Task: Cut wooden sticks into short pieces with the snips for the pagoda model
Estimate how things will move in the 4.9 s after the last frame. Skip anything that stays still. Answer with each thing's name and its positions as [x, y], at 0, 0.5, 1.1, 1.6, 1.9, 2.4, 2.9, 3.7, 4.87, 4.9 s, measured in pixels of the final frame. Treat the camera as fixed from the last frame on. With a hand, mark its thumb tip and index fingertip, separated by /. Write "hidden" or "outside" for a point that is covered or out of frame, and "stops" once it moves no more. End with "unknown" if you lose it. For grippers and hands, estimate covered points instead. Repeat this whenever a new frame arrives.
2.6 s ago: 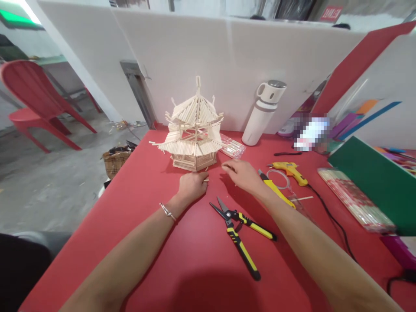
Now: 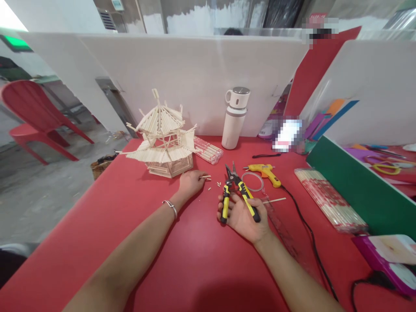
yellow and black snips: [235, 191] [235, 194] [234, 196] [235, 195] [235, 195] [242, 192] [239, 193] [229, 206] [212, 206] [212, 206]
short wooden stick: [205, 177] [182, 176] [205, 182] [210, 189] [214, 187] [223, 173] [206, 172] [189, 185] stops
left hand: [205, 177]/[207, 177] [181, 178]/[182, 174] [206, 181]/[207, 181] [209, 189]/[212, 190] [216, 188]/[213, 187] [218, 174]/[217, 175] [210, 175]/[207, 174] [189, 188]/[190, 194] [192, 191]/[192, 198] [192, 191]/[192, 198]
right hand: [248, 201]/[230, 193] [247, 204]/[231, 198] [246, 201]/[232, 199] [247, 202]/[233, 198] [248, 201]/[232, 197] [255, 201]/[238, 193] [250, 202]/[238, 197] [246, 209]/[224, 212] [213, 233]/[211, 195] [212, 233]/[212, 194]

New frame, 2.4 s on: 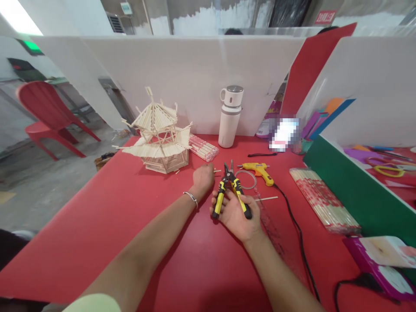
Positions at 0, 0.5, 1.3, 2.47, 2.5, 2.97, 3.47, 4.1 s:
yellow and black snips: [230, 189] [227, 190] [213, 202] [199, 202] [199, 202] [197, 204] stops
short wooden stick: [216, 171] [199, 169] [180, 181] [180, 183] [180, 183] [179, 184] stops
left hand: [211, 171]/[211, 172] [202, 172]/[200, 172] [180, 183]/[181, 189] [180, 186]/[181, 193] [180, 186]/[180, 193] [178, 187]/[173, 197] [178, 187]/[174, 198] [179, 188]/[179, 196]
right hand: [240, 197]/[225, 189] [236, 198]/[225, 193] [229, 203]/[209, 206] [199, 227]/[200, 191] [198, 227]/[201, 190] [195, 231]/[198, 194] [202, 231]/[197, 196] [196, 234]/[199, 195]

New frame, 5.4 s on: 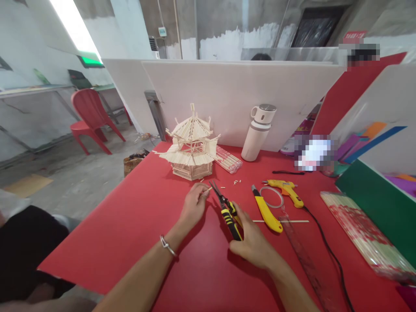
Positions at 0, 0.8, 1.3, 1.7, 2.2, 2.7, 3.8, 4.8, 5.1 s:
yellow and black snips: [228, 213] [232, 211] [232, 210] [231, 210] [229, 210] [229, 211] [227, 211] [230, 210] [233, 203]
short wooden stick: [208, 190] [208, 190] [209, 190] [210, 188] [206, 179] hidden [206, 179] stops
long thin wooden stick: [281, 221] [281, 221] [281, 221] [281, 221] [281, 221] [281, 221] [281, 221] [281, 221] [290, 224]
left hand: [206, 191]/[208, 197] [205, 178]/[204, 174] [207, 192]/[205, 192] [210, 188]/[208, 189] [205, 180]/[205, 179] [203, 178]/[203, 178] [205, 180]/[203, 182] stops
right hand: [236, 243]/[232, 203] [236, 239]/[233, 202] [235, 240]/[231, 202] [236, 240]/[232, 202] [235, 241]/[233, 202] [235, 241]/[234, 203] [235, 242]/[231, 204] [236, 239]/[233, 203] [237, 230]/[242, 198]

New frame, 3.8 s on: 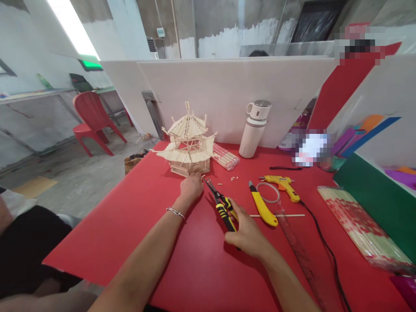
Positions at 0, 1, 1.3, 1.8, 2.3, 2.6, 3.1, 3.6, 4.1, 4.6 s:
yellow and black snips: [223, 207] [225, 206] [229, 200] stops
short wooden stick: [203, 177] [202, 179] [202, 179] [204, 181] [200, 177] [199, 185] [209, 182] hidden hidden hidden
long thin wooden stick: [278, 216] [278, 216] [285, 218] [290, 224] stops
left hand: [202, 178]/[201, 180] [200, 179]/[200, 181] [200, 180]/[200, 183] [202, 182]/[201, 185] [198, 179]/[197, 180] [200, 185]/[199, 186] [211, 182]/[209, 184] [199, 177]/[198, 177] stops
right hand: [230, 237]/[227, 200] [230, 234]/[228, 199] [233, 225]/[238, 194] [234, 219]/[240, 192] stops

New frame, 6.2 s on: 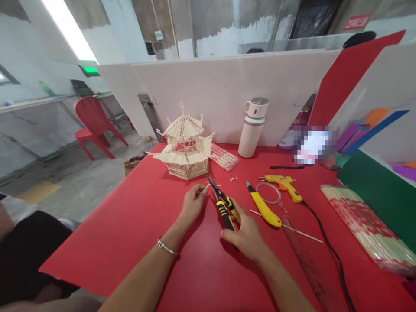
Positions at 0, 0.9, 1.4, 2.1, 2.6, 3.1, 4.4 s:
right hand: [226, 229]/[227, 199] [224, 234]/[225, 200] [224, 235]/[225, 201] [229, 238]/[226, 202] [225, 241]/[226, 202] [229, 241]/[227, 200] [230, 240]/[227, 202]

